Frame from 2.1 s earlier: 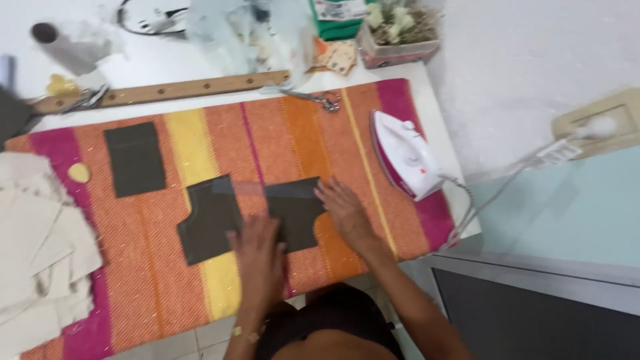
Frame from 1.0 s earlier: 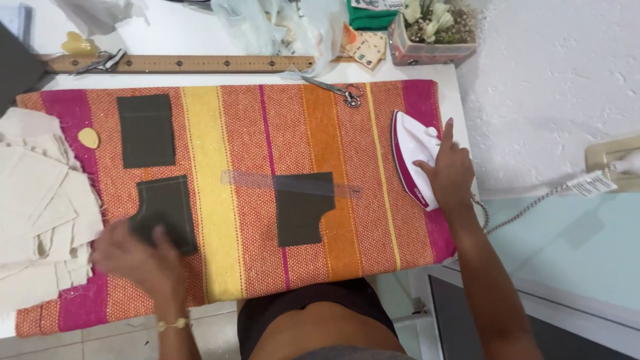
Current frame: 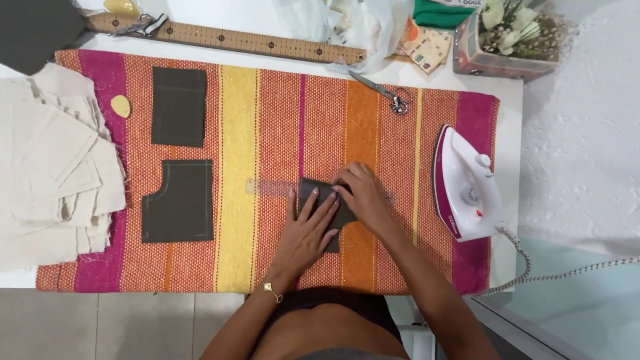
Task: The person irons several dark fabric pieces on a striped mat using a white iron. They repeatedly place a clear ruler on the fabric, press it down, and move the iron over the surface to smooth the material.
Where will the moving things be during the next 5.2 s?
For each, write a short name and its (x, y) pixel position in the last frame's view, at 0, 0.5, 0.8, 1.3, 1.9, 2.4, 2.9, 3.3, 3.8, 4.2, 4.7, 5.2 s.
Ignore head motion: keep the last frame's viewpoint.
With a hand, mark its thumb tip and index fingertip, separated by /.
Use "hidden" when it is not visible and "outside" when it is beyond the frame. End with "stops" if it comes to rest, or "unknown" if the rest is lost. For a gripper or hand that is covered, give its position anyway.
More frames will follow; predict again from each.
right hand: (333, 189)/(331, 183) (341, 203)/(333, 193) (347, 207)/(340, 193) (338, 221)/(342, 195) (339, 220)/(342, 194) (340, 222)/(342, 196) (340, 223)/(343, 197) (362, 221)/(367, 197) (361, 223)/(367, 199) (363, 222)/(368, 198) (468, 202)/(507, 159) (460, 191)/(504, 160)

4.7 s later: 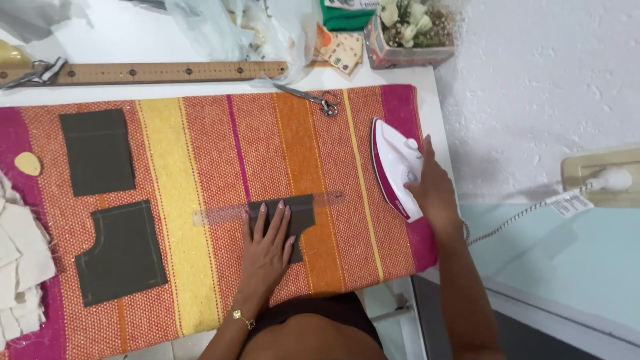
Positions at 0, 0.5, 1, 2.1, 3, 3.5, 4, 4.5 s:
white and magenta iron: (399, 170) (399, 170) (402, 172) (402, 172) (402, 172) (402, 172) (399, 170) (340, 180)
right hand: (406, 184)/(428, 138) (397, 175)/(426, 139) (359, 206)/(360, 214) (308, 226)/(303, 206) (304, 224)/(295, 206) (348, 195)/(347, 173) (390, 161)/(404, 161) (342, 196)/(348, 172)

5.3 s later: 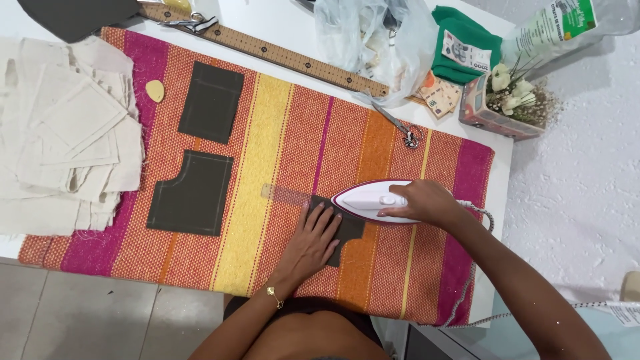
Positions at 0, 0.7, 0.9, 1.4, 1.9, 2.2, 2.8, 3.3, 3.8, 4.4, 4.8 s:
white and magenta iron: (382, 201) (363, 193) (362, 193) (362, 193) (363, 193) (362, 193) (364, 193) (361, 193) (360, 191) (364, 196) (366, 196)
left hand: (340, 241)/(342, 216) (336, 240)/(331, 223) (329, 238)/(327, 227) (300, 223)/(307, 210) (301, 223)/(308, 213) (300, 224)/(308, 212) (301, 224)/(309, 213) (303, 222)/(308, 211) (302, 219)/(307, 207) (305, 226)/(311, 212) (308, 226)/(314, 215)
right hand: (382, 215)/(393, 199) (362, 207)/(373, 190) (361, 206)/(373, 190) (362, 206)/(373, 189) (362, 206)/(373, 189) (363, 206)/(373, 190) (361, 206)/(372, 188) (360, 204)/(369, 183) stops

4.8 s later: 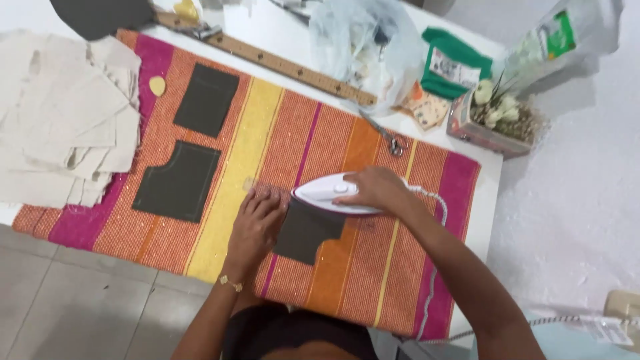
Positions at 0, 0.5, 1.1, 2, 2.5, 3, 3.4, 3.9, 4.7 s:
white and magenta iron: (340, 194) (342, 197) (379, 210) (356, 194) (333, 191) (338, 194) (334, 194) (350, 202) (426, 203)
left hand: (281, 218)/(288, 208) (279, 218)/(287, 208) (276, 217)/(286, 209) (279, 219)/(287, 207) (279, 217)/(286, 205) (280, 217)/(286, 205) (278, 217)/(285, 205) (277, 218)/(286, 205) (286, 212)/(295, 197)
right hand: (335, 203)/(345, 182) (334, 203)/(349, 189) (372, 216)/(387, 204) (354, 201)/(367, 190) (329, 201)/(343, 188) (335, 203)/(350, 192) (331, 202)/(344, 190) (346, 210)/(361, 197) (418, 203)/(432, 198)

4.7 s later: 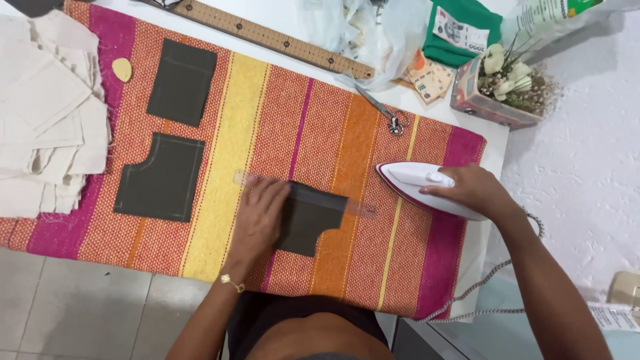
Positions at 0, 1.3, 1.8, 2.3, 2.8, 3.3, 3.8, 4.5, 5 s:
white and magenta iron: (432, 188) (436, 187) (436, 187) (436, 187) (428, 188) (379, 189) (362, 182) (332, 175) (334, 177)
clear plastic ruler: (306, 195) (298, 198) (294, 226) stops
left hand: (282, 204)/(291, 188) (312, 213)/(318, 189) (317, 213)/(323, 192) (318, 215)/(321, 193) (318, 216)/(318, 193) (317, 215)/(317, 194) (313, 216)/(309, 195) (222, 192)/(207, 177) (133, 187)/(111, 176)
right hand: (423, 188)/(437, 180) (356, 224)/(348, 210) (332, 222)/(333, 201) (331, 222)/(333, 201) (425, 193)/(439, 177) (378, 205)/(390, 188) (356, 196)/(373, 182) (323, 185)/(343, 170) (322, 187)/(340, 175)

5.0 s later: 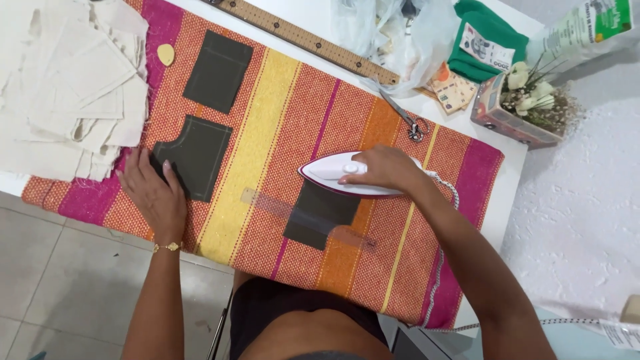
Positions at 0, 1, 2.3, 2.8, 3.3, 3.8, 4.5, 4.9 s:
white and magenta iron: (352, 173) (351, 179) (334, 179) (368, 195) (331, 181) (316, 171) (350, 185) (347, 187)
right hand: (340, 181)/(358, 173) (353, 179)/(366, 166) (322, 171)/(346, 171) (359, 194)/(380, 191) (321, 176)/(345, 170) (305, 162)/(330, 159) (340, 181)/(364, 179) (337, 180)/(359, 179)

